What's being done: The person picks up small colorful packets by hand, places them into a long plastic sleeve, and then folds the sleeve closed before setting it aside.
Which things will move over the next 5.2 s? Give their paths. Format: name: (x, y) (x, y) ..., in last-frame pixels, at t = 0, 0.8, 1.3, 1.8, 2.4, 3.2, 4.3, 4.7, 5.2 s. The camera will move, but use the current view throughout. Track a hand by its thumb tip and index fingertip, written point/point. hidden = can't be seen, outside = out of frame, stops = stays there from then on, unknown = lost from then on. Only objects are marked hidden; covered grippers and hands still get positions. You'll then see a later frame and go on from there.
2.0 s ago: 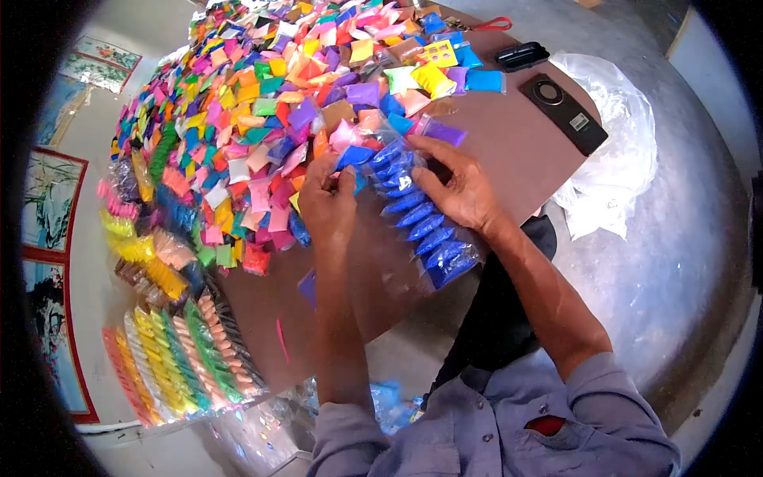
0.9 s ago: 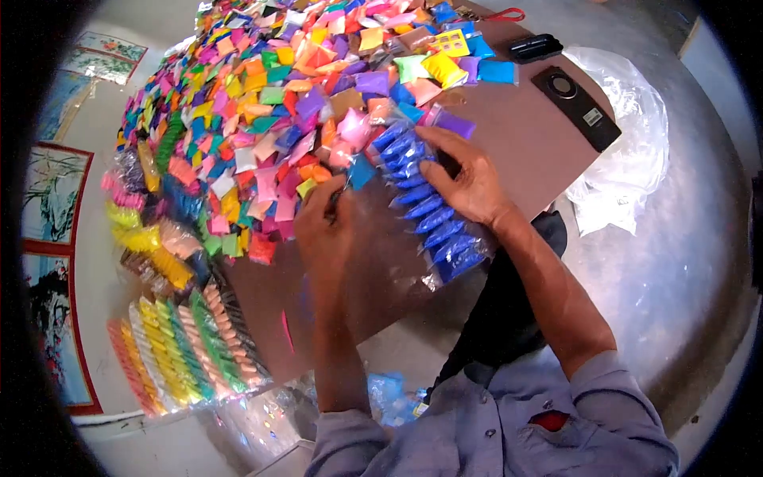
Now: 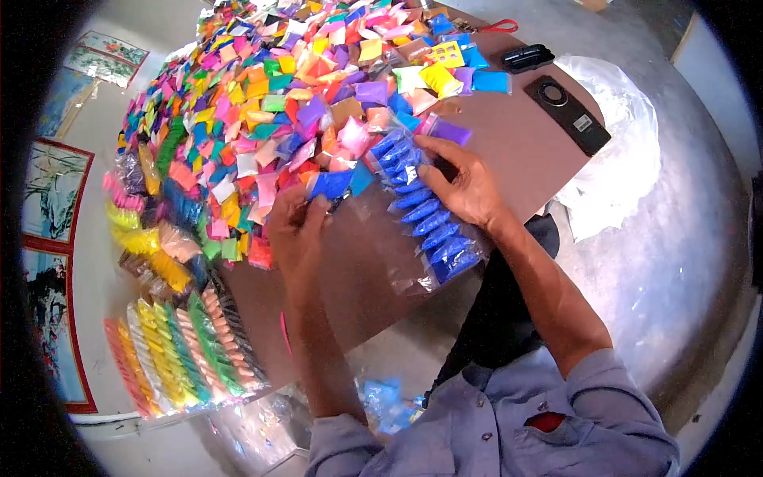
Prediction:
clear plastic sleeve of blue packets: (420, 207) (417, 197) (417, 200) (409, 221) (342, 299) (355, 296) (360, 296) stops
small blue packet: (331, 185) (380, 137) hidden hidden hidden hidden hidden hidden hidden
left hand: (322, 197)/(314, 187) (361, 160)/(359, 152) (365, 222)/(356, 210) (398, 308)/(395, 302) (328, 345)/(293, 335) (355, 342)/(307, 321) (365, 341)/(315, 317) (366, 335)/(320, 309) (374, 327)/(332, 299)
right hand: (423, 170)/(421, 140) (422, 171)/(421, 140) (421, 172)/(421, 140) (437, 202)/(438, 174) (419, 254)/(408, 232) (420, 253)/(412, 232) stops

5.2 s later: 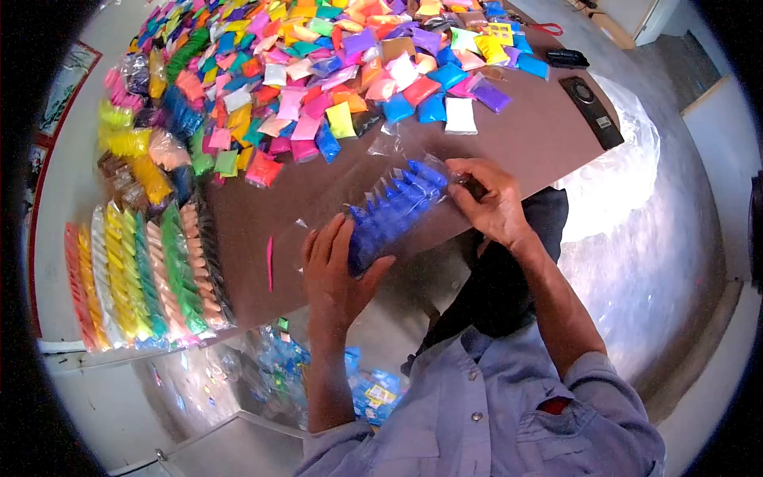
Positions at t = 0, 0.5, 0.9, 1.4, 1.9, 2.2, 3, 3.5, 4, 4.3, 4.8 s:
clear plastic sleeve of blue packets: (384, 218) (384, 219) (386, 217) (388, 219) (392, 216) (390, 217) (395, 217) stops
left hand: (384, 262)/(348, 218) (390, 258)/(360, 217) (406, 244)/(374, 197) (404, 245)/(384, 200) (415, 238)/(400, 189) (440, 214)/(424, 160) (441, 218)/(423, 168) (451, 209)/(433, 165) (454, 220)/(432, 159) (419, 247)/(378, 195) (386, 264)/(353, 218)

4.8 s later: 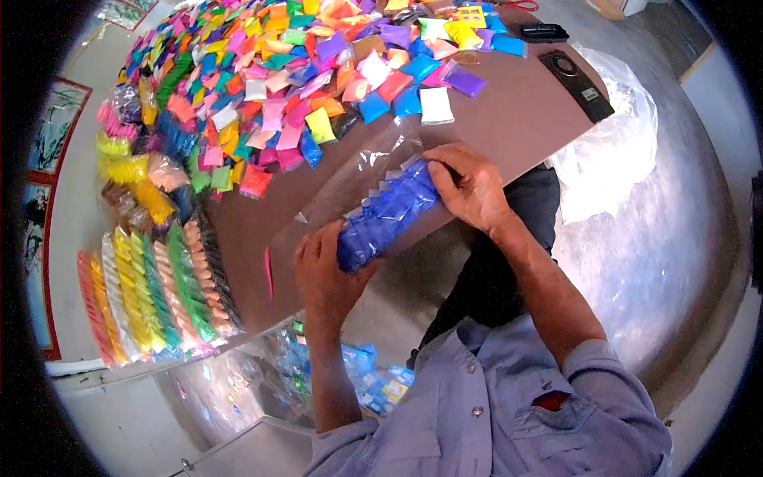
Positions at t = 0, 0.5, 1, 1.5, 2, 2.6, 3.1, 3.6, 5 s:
clear plastic sleeve of blue packets: (381, 216) (374, 223) (367, 229) (357, 226) (360, 222) (361, 221) (360, 223) (364, 226) (381, 224)
left hand: (374, 261)/(337, 219) (352, 278)/(310, 240) (345, 286)/(307, 255) (341, 269)/(303, 235) (338, 244)/(326, 231) (328, 237)/(324, 233) (326, 236)/(322, 231) (330, 236)/(329, 233) (333, 232)/(332, 232)
right hand: (434, 168)/(429, 157) (433, 168)/(427, 157) (432, 168)/(427, 158) (410, 214)/(393, 173) (367, 225)/(359, 199) (366, 224)/(367, 212) (342, 232)/(338, 221) (349, 233)/(347, 228) (382, 212)/(379, 206)

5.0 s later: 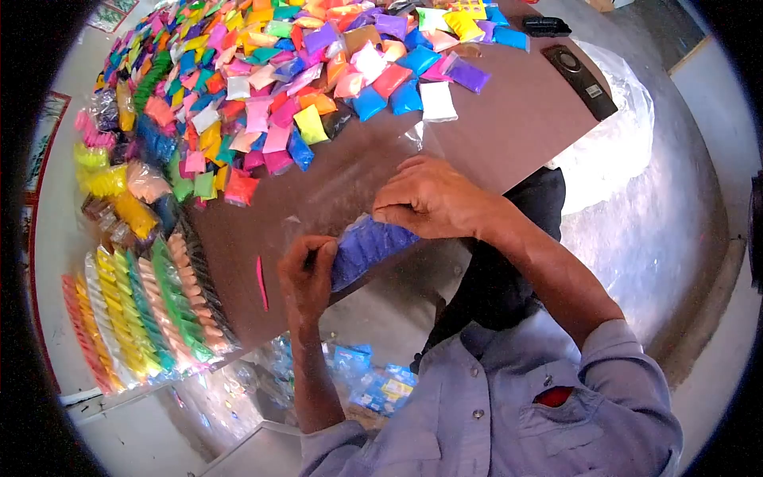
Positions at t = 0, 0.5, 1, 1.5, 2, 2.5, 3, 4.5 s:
clear plastic sleeve of blue packets: (384, 233) (390, 228) (395, 223) (393, 218) (381, 236) (371, 244) (376, 239) (379, 233)
left hand: (331, 243)/(330, 243) (331, 243)/(330, 244) (330, 244)/(328, 242) (327, 246)/(327, 245) (275, 267)/(269, 259) (294, 278)/(286, 261) (300, 273)/(297, 264) (303, 224)/(299, 212)
right hand: (386, 221)/(382, 214) (402, 199)/(395, 186) (421, 190)/(413, 182) (368, 250)/(357, 226) (365, 269)/(356, 235) (368, 274)/(350, 237) (369, 272)/(352, 240) (370, 273)/(358, 243)

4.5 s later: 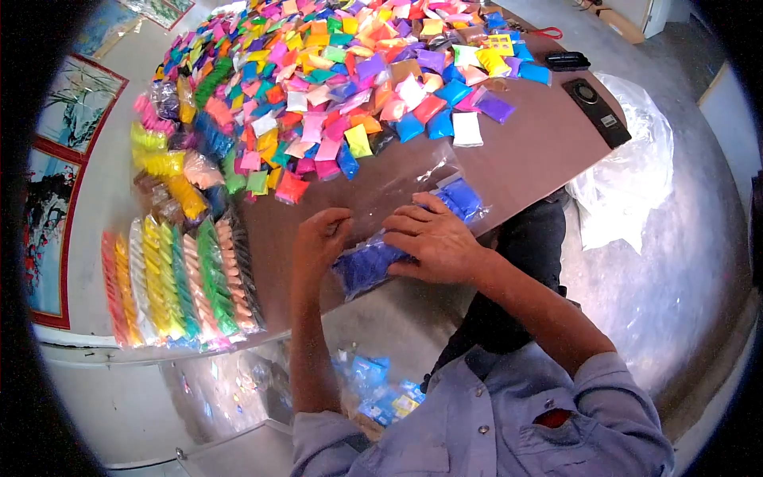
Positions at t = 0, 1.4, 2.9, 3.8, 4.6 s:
clear plastic sleeve of blue packets: (408, 237) (413, 230) (408, 240) (405, 233) (403, 215)
left hand: (343, 223)/(341, 213) (354, 263)/(358, 250) (352, 282)/(359, 262) (371, 279)/(356, 257) (370, 261)/(348, 240)
right hand: (395, 269)/(389, 241) (419, 252)/(414, 226) (432, 228)/(433, 215) (442, 241)/(439, 210) (440, 225)/(441, 187)

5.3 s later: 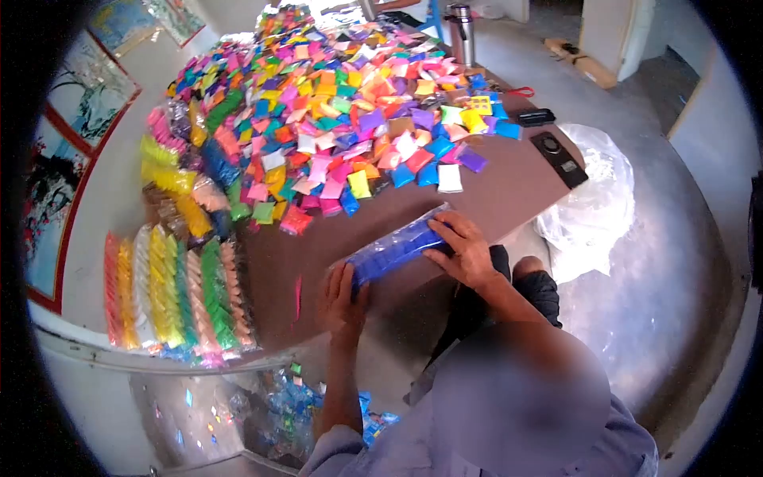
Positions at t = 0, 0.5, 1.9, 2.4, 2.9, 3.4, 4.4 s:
clear plastic sleeve of blue packets: (397, 248) (396, 250) (259, 299) (204, 298) (207, 297) (203, 292) (203, 292)
left hand: (364, 283)/(348, 264) (363, 282)/(348, 265) (237, 349)/(238, 342) (196, 347)/(201, 343) (201, 344)/(209, 341) (204, 369)/(208, 365) (307, 290)/(304, 285)
right hand: (430, 254)/(433, 223) (434, 253)/(432, 226) (252, 243)/(258, 232) (187, 249)/(191, 240) (194, 245)/(197, 240) (190, 230)/(199, 223) (584, 172)/(573, 158)

